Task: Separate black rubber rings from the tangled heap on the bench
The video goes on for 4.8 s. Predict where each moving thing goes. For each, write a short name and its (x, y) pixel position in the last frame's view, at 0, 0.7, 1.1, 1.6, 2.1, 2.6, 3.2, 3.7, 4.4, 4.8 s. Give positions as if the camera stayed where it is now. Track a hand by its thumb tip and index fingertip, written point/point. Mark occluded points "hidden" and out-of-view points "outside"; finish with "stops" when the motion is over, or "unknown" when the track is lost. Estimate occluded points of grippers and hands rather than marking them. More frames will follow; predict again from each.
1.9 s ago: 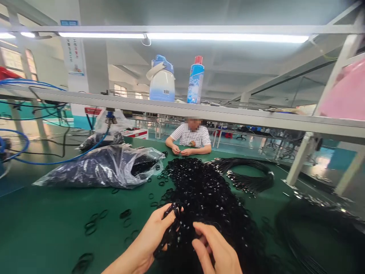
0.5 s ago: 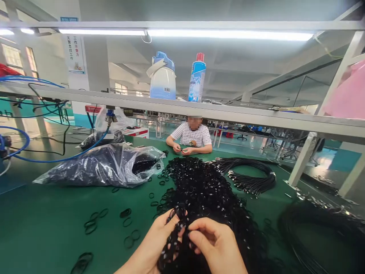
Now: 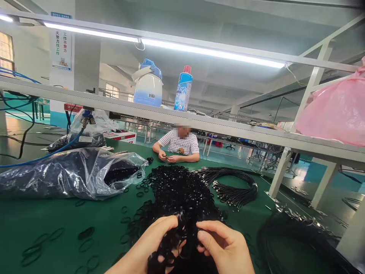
handful of black rubber rings: (148, 264) (167, 254) (166, 255) (168, 256) (178, 255) (180, 258) (177, 254) (176, 245) (178, 248) (175, 249)
right hand: (197, 232)/(194, 228) (202, 236)/(190, 232) (200, 235)/(196, 228) (212, 251)/(196, 233) (196, 237)/(196, 244) (196, 239)/(194, 239) (198, 242)/(193, 235) (195, 247)/(191, 242) (195, 249)/(191, 238) (211, 233)/(209, 235)

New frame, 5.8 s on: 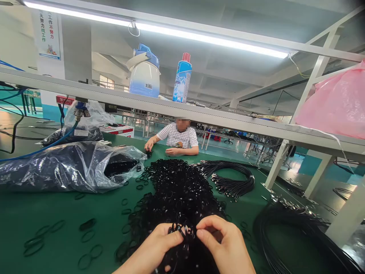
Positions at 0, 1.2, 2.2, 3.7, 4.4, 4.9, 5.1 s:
handful of black rubber rings: (177, 242) (176, 253) (175, 240) (176, 238) (179, 238) (182, 243) (177, 233)
left hand: (193, 225)/(190, 245) (191, 230)/(188, 243) (195, 235)/(190, 244) (190, 237)/(177, 246) (187, 242)/(195, 243) (184, 251)/(186, 254) (187, 242)/(185, 245)
right hand: (199, 231)/(196, 234) (197, 233)/(193, 235) (191, 245)/(199, 238) (199, 240)/(201, 235) (200, 244)/(201, 241) (203, 253)/(204, 256) (213, 241)/(209, 242)

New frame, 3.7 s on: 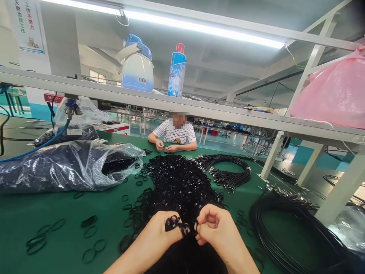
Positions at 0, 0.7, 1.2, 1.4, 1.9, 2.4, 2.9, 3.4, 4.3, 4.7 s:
left hand: (189, 226)/(177, 236) (187, 231)/(195, 231) (184, 240)/(186, 242) (187, 231)/(185, 235) (198, 230)/(195, 234) (197, 230)/(193, 234) (197, 229)/(192, 240) (198, 230)/(193, 241) (198, 222)/(192, 237) (199, 235)/(195, 222)
right hand: (198, 229)/(200, 225) (199, 232)/(200, 229) (202, 240)/(203, 243) (212, 229)/(208, 230) (205, 231)/(204, 239) (207, 226)/(206, 234) (204, 227)/(201, 235) (201, 231)/(201, 234) (206, 222)/(211, 225) (204, 226)/(198, 217)

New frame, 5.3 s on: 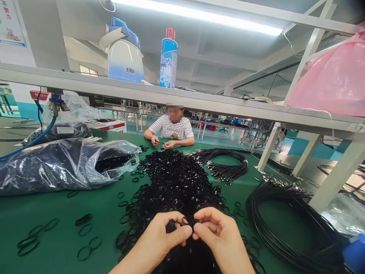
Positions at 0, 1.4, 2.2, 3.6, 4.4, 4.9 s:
handful of black rubber rings: (173, 228) (173, 230) (170, 227) (170, 244) (171, 231) (171, 228)
left hand: (194, 223)/(190, 228) (195, 223)/(192, 230) (192, 217)/(187, 233) (187, 210)/(188, 218) (194, 222)/(187, 237) (188, 223)/(184, 238)
right hand: (195, 223)/(196, 218) (192, 223)/(192, 224) (198, 228)/(193, 225) (184, 241)/(180, 235) (198, 220)/(197, 221) outside

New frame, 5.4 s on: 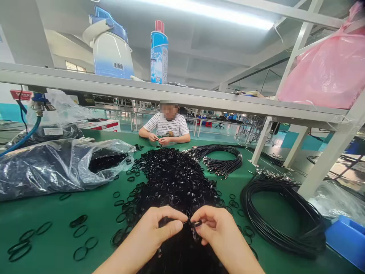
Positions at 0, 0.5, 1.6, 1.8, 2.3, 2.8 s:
left hand: (185, 222)/(187, 223) (189, 223)/(184, 233) (179, 202)/(180, 221) (178, 201)/(179, 215) (181, 209)/(177, 222) (185, 215)/(181, 225)
right hand: (197, 228)/(191, 227) (190, 227)/(190, 226) (186, 224)/(180, 229) (192, 216)/(184, 217) (195, 215)/(193, 219) (182, 226)/(185, 228)

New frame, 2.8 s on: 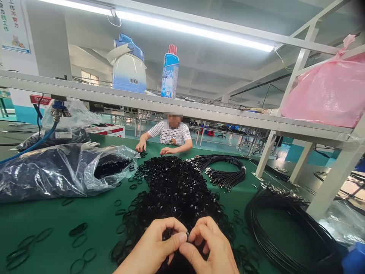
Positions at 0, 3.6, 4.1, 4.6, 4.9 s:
handful of black rubber rings: (169, 239) (160, 227) (176, 229) (176, 233) (169, 227)
left hand: (190, 231)/(186, 242) (165, 193)/(169, 202) (193, 216)/(187, 227) (193, 213)/(190, 225) (184, 201)/(181, 214)

